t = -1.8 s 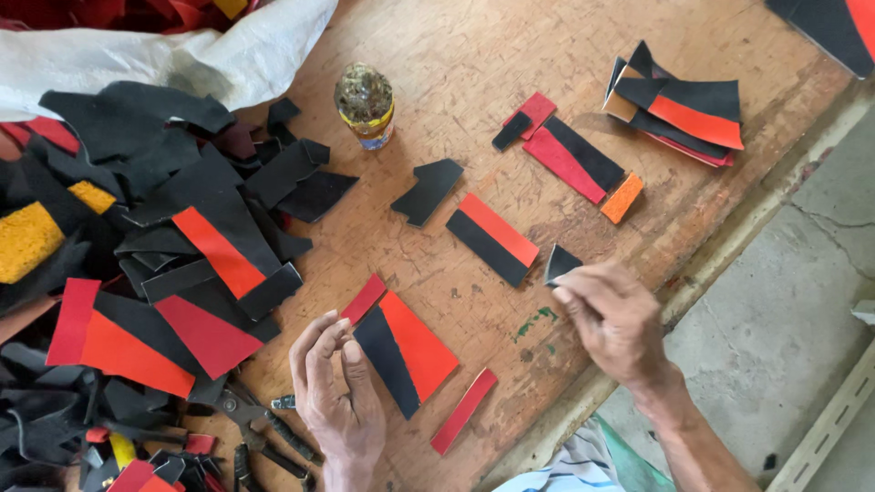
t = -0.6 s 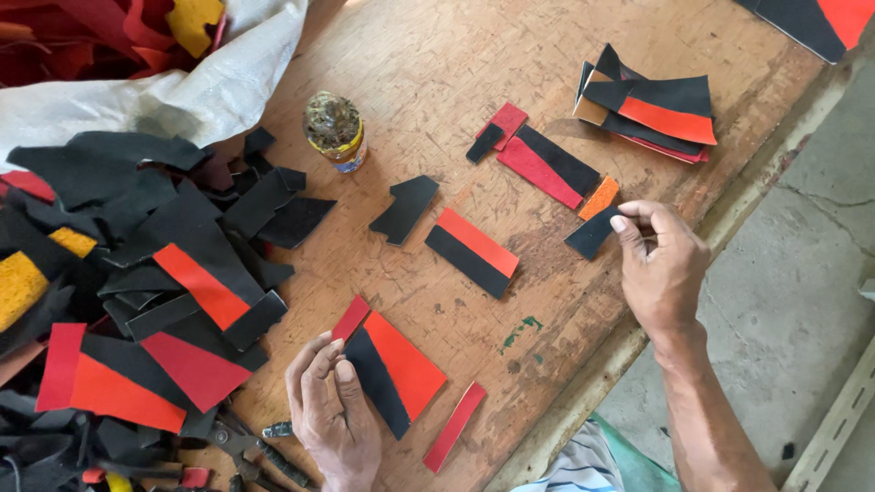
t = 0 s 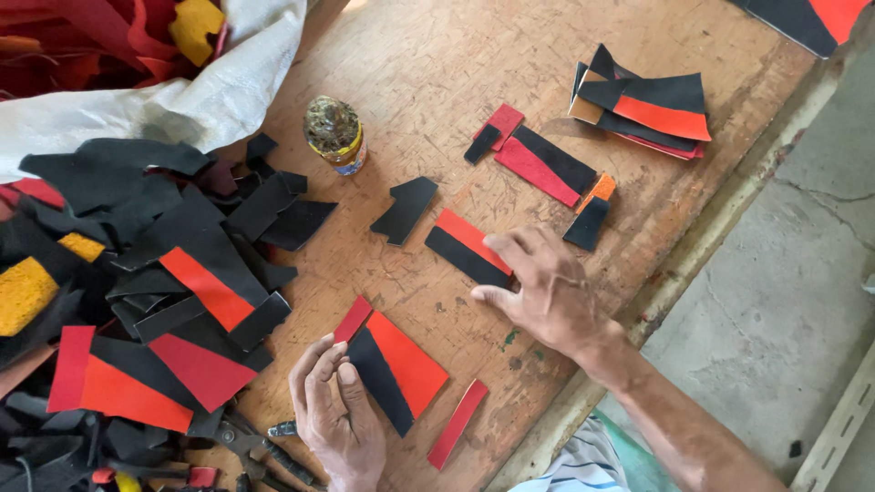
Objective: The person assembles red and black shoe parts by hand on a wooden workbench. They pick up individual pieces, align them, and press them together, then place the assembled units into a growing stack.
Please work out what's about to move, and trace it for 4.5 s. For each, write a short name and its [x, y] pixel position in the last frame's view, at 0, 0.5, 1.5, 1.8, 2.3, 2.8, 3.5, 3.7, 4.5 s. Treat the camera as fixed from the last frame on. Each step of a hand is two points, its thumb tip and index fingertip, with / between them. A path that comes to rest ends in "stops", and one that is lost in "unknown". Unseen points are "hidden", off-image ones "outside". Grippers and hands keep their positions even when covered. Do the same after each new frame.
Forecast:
red and black striped rectangular piece: [472, 253] [524, 194] stops
short red leather strip: [353, 318] [353, 318] [353, 318] [353, 318] [351, 311] [337, 268] stops
left hand: [343, 362]/[338, 346] [339, 368]/[333, 350] [282, 388]/[257, 373] [325, 354]/[295, 336] [330, 317]/[321, 316] [334, 282]/[321, 267] [336, 272]/[324, 262] stops
right hand: [475, 298]/[487, 240] [551, 197]/[556, 172] [469, 322]/[465, 313] [468, 323]/[465, 312] [475, 325]/[471, 315] [482, 322]/[478, 309] [486, 318]/[481, 306] [491, 321]/[487, 309] [511, 265]/[503, 216]

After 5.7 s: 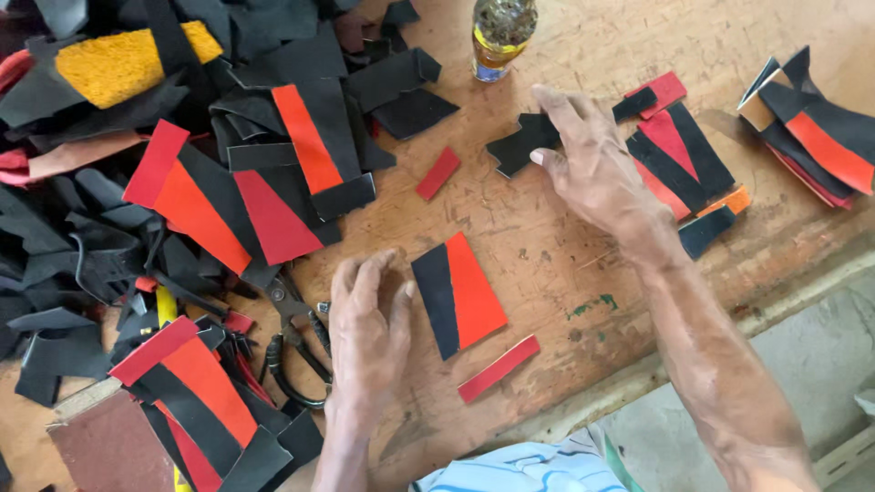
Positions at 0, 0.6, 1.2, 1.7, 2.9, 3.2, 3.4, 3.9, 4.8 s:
notched black leather piece: [522, 145] [434, 211] [423, 228] [421, 231] [418, 232] [417, 232] [415, 233] [424, 228] [406, 302]
orange and black trapezoid panel: [458, 294] [458, 294] [458, 294] [458, 294] [458, 294] [458, 294] [458, 294] [456, 294] [470, 306]
left hand: [402, 293]/[387, 255] [414, 316]/[404, 283] [416, 319]/[413, 295] [405, 318]/[405, 296] [474, 322]/[470, 266] [471, 324]/[469, 266] [459, 303]/[452, 259] [430, 249]/[411, 202] [413, 276]/[417, 253]
right hand: [540, 152]/[536, 103] [444, 191]/[439, 176] [429, 210]/[422, 195] [430, 210]/[422, 193] [433, 205]/[424, 192] [433, 209]/[424, 196] [466, 180]/[457, 164] [458, 289]/[474, 244] [431, 284]/[440, 273]

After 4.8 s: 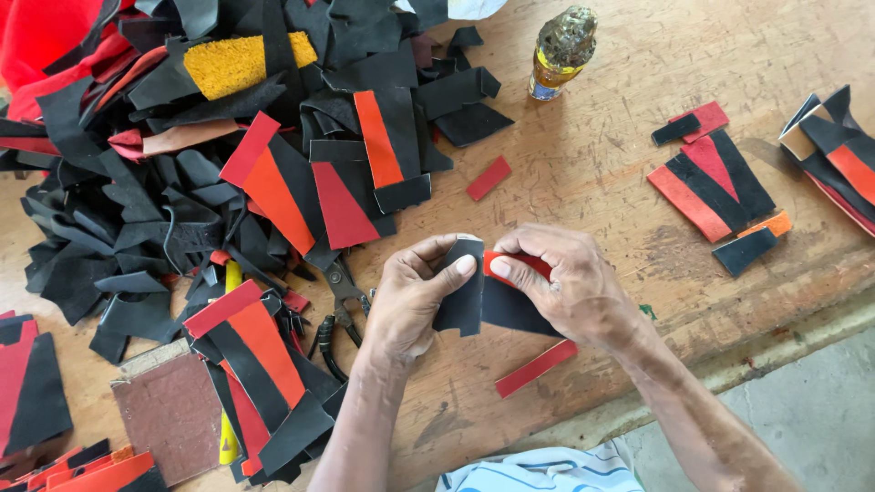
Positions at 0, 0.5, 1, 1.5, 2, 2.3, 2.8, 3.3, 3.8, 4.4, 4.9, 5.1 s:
short red leather strip: [488, 178] [488, 178] [488, 178] [488, 178] [488, 178] [488, 178] [488, 178] [488, 178] [488, 178] [488, 178] [527, 165] [528, 162]
notched black leather piece: [461, 288] [463, 294] [464, 295] [461, 296] [465, 286] [479, 245] [540, 307] [531, 306] [536, 302] [472, 230] stops
orange and black trapezoid panel: [521, 297] [529, 302] [531, 307] [533, 308] [534, 311] [536, 310] [505, 336] [492, 344] [501, 351] [505, 288] stops
left hand: [471, 263]/[473, 245] [473, 268]/[477, 249] [473, 271]/[478, 253] [469, 287]/[474, 263] [476, 284]/[479, 257] [471, 289]/[473, 248] [491, 318]/[498, 308] [494, 317]/[501, 307] [507, 306]/[507, 309] [457, 299]/[422, 245] [470, 309]/[454, 260] [475, 330]/[463, 287]
right hand: [492, 267]/[498, 260] [495, 271]/[494, 265] [488, 277]/[493, 268] [497, 291]/[500, 278] [490, 290]/[502, 290] [500, 291]/[493, 282] [529, 306]/[525, 294] [515, 299]/[501, 290] [513, 298]/[515, 285] [527, 207]/[528, 178] [531, 176]/[524, 149] [562, 208]/[560, 182]

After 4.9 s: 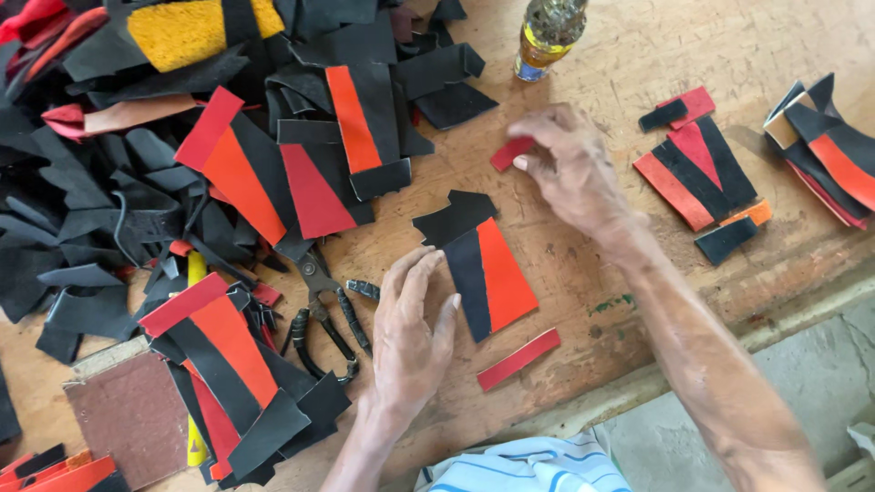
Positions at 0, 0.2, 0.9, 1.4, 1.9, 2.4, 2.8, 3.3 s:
long red leather strip: [518, 359] [518, 359] [517, 340] stops
left hand: [453, 303]/[436, 251] [458, 324]/[446, 279] [481, 371]/[455, 325] [483, 365]/[455, 320] [456, 356]/[480, 323] [471, 323]/[523, 296] [471, 324]/[523, 295] [472, 316]/[523, 291]
right hand: [516, 162]/[510, 133] [549, 197]/[547, 168] [547, 335]/[556, 299] [543, 329]/[553, 294] [541, 329]/[546, 302] [524, 377]/[516, 348] [522, 369]/[515, 341] [521, 361]/[514, 340]

